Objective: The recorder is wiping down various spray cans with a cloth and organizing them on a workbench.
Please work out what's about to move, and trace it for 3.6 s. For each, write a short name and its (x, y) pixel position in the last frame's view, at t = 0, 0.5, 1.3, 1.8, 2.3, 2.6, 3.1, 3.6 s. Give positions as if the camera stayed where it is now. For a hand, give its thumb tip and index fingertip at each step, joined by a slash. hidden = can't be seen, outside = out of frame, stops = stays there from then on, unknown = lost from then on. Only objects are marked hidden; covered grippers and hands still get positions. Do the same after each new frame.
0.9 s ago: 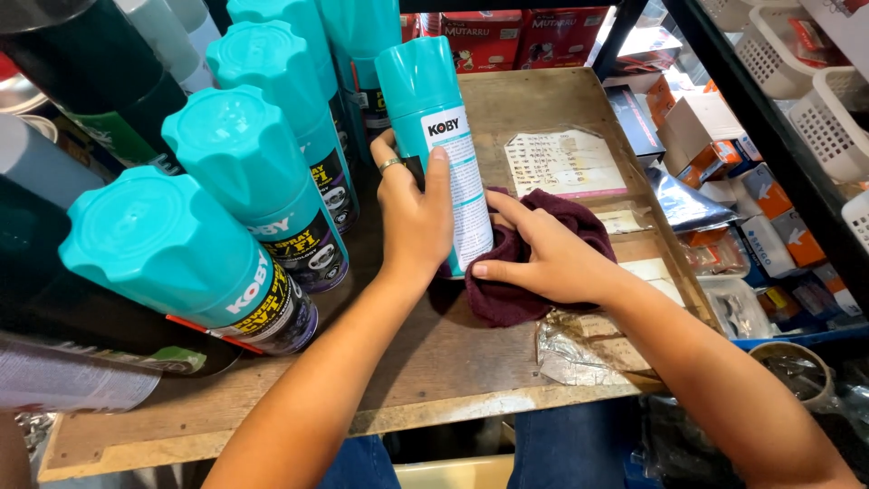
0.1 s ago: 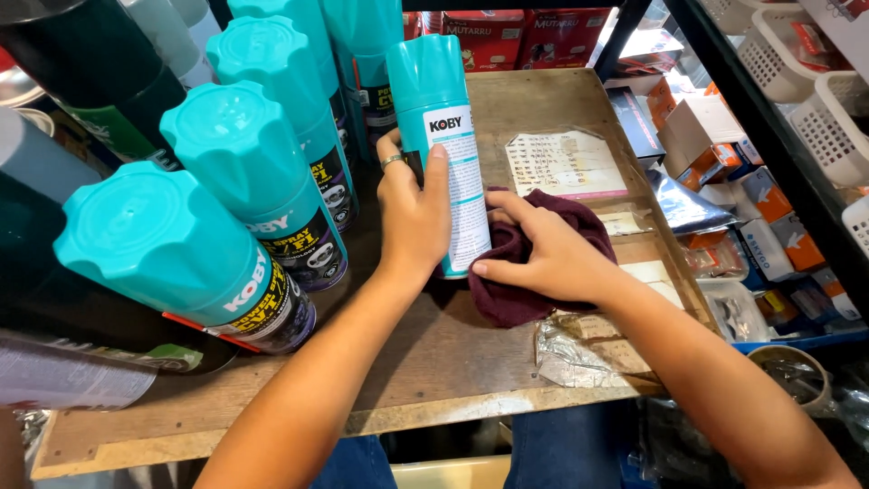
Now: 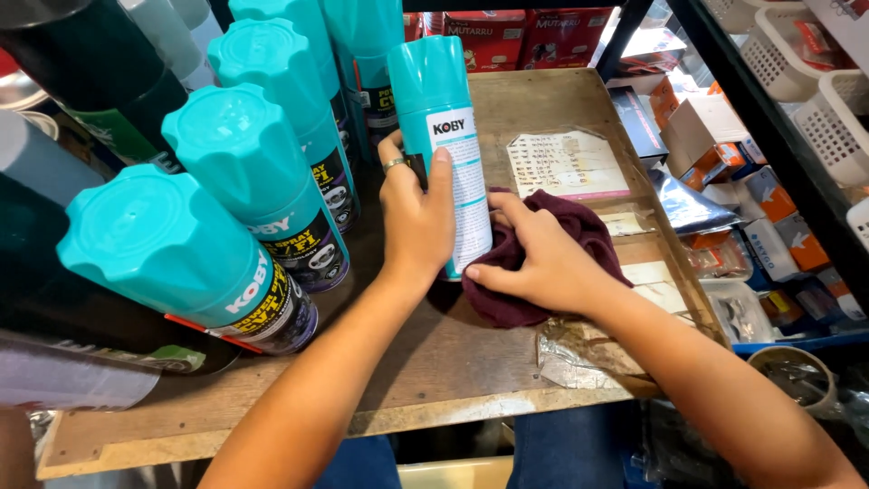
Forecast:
teal KOBY spray can: (444, 160) (450, 156) (436, 167) (430, 169) (427, 167) (441, 170) (444, 170) (434, 166)
left hand: (444, 153)/(416, 132) (447, 149)/(424, 125) (416, 123)/(449, 139) (381, 124)/(454, 140) (386, 126)/(440, 137) (404, 133)/(437, 133) (464, 148)/(438, 118) (457, 171)/(413, 106)
right hand: (473, 279)/(472, 206) (463, 282)/(485, 202) (458, 294)/(491, 180) (454, 298)/(476, 183) (455, 298)/(474, 183) (463, 300)/(490, 170) (462, 295)/(486, 173) (466, 296)/(473, 190)

